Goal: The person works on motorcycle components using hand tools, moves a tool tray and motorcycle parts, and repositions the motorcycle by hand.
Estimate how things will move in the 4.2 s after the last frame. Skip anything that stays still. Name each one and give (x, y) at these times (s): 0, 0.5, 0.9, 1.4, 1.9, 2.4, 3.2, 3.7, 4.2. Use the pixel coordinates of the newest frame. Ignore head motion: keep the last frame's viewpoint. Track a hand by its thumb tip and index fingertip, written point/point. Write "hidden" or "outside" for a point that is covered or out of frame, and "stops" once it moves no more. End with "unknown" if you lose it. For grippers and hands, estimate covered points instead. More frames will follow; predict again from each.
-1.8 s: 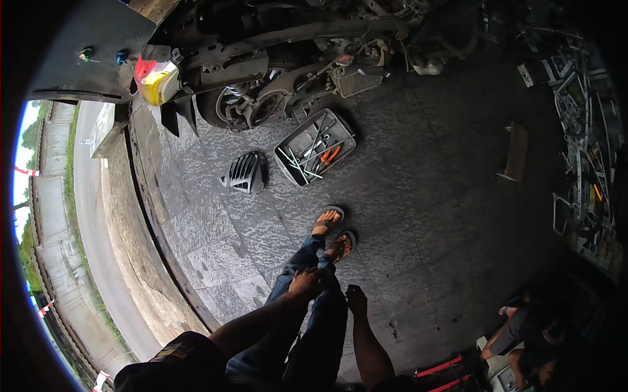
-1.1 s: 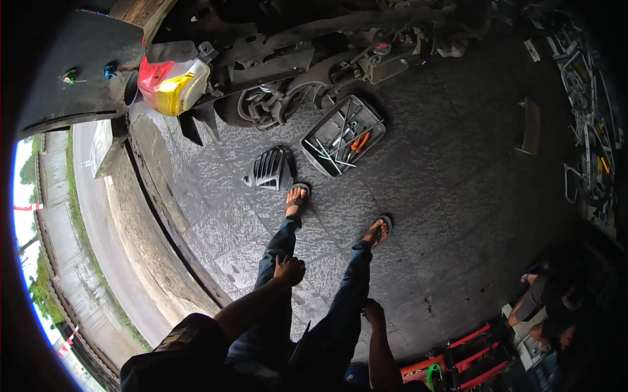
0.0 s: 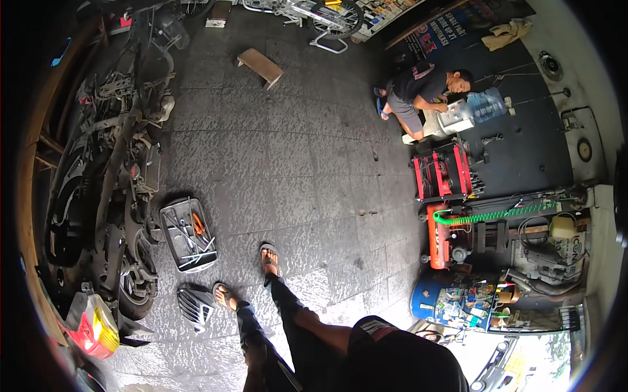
T-handle socket wrench: (191, 233) (191, 233) (191, 233) (191, 231) (184, 233) (191, 234) (216, 274) (215, 325) (177, 290)
left hand: (264, 346)/(243, 339) (262, 340)/(249, 340) (215, 295)/(216, 299) (198, 248)/(193, 251) (192, 254)/(192, 256) (195, 250)/(192, 250) (223, 292)/(219, 287) (237, 350)/(240, 352) (194, 311)/(193, 309)
right hand: (294, 313)/(302, 311) (296, 313)/(306, 311) (279, 307)/(278, 302) (262, 279)/(258, 282) (265, 280)/(261, 283) (262, 285)/(259, 288) (264, 294)/(262, 293) (208, 254)/(209, 253) (199, 250)/(202, 251)

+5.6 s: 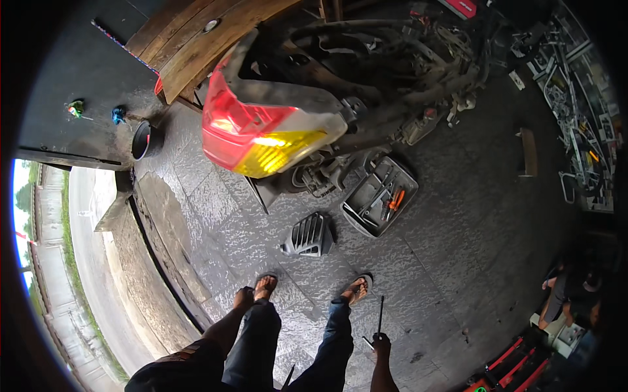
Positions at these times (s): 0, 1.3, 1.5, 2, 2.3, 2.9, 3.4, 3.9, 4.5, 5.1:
T-handle socket wrench: (380, 323) (217, 213) (207, 221) (175, 165) (168, 125) (177, 61) (192, 77) (232, 111) (228, 36) (251, 11)
left hand: (252, 291)/(253, 290) (159, 198)/(160, 203) (158, 191)/(159, 195) (158, 155)/(162, 159) (155, 147)/(158, 153) (138, 188)/(139, 193) (145, 172)/(148, 177) (164, 130)/(165, 134) (191, 81)/(190, 86) (193, 76)/(193, 81)
right hand: (374, 335)/(376, 335) (209, 223)/(214, 230) (200, 229)/(205, 237) (164, 181)/(169, 181) (156, 142)/(162, 141) (172, 75)/(178, 71) (180, 93)/(186, 92) (216, 120)/(221, 123) (216, 47)/(223, 49) (239, 20)/(247, 19)

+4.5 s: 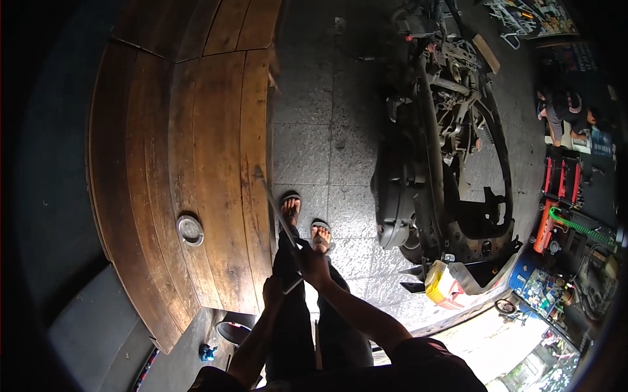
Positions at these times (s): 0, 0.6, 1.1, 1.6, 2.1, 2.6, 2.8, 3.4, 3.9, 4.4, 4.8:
T-handle socket wrench: (286, 227) (239, 164) (233, 172) (224, 172) (254, 221) stops
metal tool tray with tools: hidden hidden hidden hidden hidden (471, 214) (471, 214) (458, 199) (453, 192) (468, 208) (458, 213)
black slotted plastic cover: (427, 256) (427, 256) (427, 256) (427, 256) (427, 256) (427, 256) (427, 256) (429, 245) (433, 240) (429, 243) (445, 261)
left hand: (283, 278)/(282, 278) (284, 276)/(286, 276) (285, 275)/(286, 275) (281, 274)/(277, 266) (286, 261)/(284, 258) (403, 316)/(402, 309) (425, 297)/(421, 292) (427, 196)/(422, 194) (413, 196)/(411, 194) (428, 206)/(426, 206) (417, 212)/(416, 213)
right hand: (300, 251)/(303, 242) (246, 189)/(250, 178) (239, 202)/(244, 190) (246, 208)/(244, 195) (363, 322)/(362, 318) (400, 327)/(400, 325) (412, 313)/(415, 311) (414, 262)/(429, 256) (420, 252)/(432, 249) (416, 254)/(426, 250) (447, 267)/(443, 267)

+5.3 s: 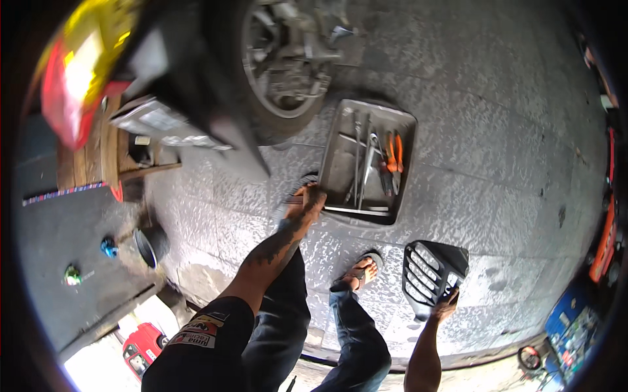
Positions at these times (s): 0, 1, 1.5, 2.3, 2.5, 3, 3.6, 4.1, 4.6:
metal tool tray with tools: (367, 161) (178, 210) (195, 209) (188, 208) stops
black slotted plastic cover: (434, 276) (260, 217) (214, 202) (196, 204) stops
stripped-down motorcycle: (211, 44) (211, 44) (211, 44) (211, 44) (211, 44) (211, 44) (211, 44) outside outside
left hand: (316, 195)/(315, 197) (189, 232)/(187, 236) (195, 226)/(197, 226) (212, 290)/(217, 287) (185, 284)/(188, 280) (73, 38)/(85, 32) unknown
right hand: (454, 287)/(449, 285) (277, 228)/(284, 226) (211, 213)/(220, 211) (188, 225)/(190, 224) (129, 227)/(136, 227) (39, 126)/(48, 122) unknown

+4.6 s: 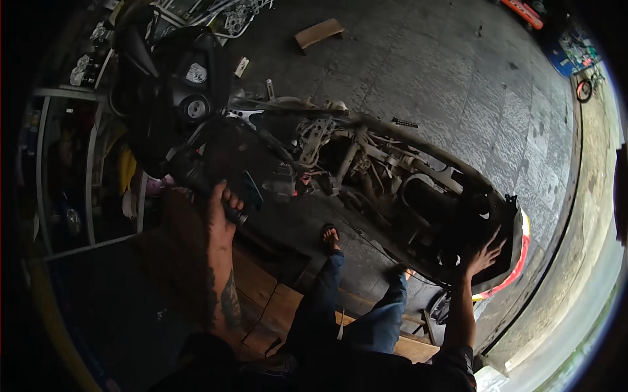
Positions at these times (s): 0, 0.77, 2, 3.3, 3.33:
stripped-down motorcycle: (343, 162) (340, 161) (331, 157) (313, 143) (307, 142)
left hand: (224, 180)/(223, 188) (209, 196)/(205, 199) (131, 183)/(127, 187) (98, 161)/(89, 153) (98, 161)/(89, 153)
right hand: (475, 235)/(502, 226) (478, 232)/(496, 220) (480, 229)/(496, 214) (318, 227)/(323, 220) (318, 227)/(323, 220)

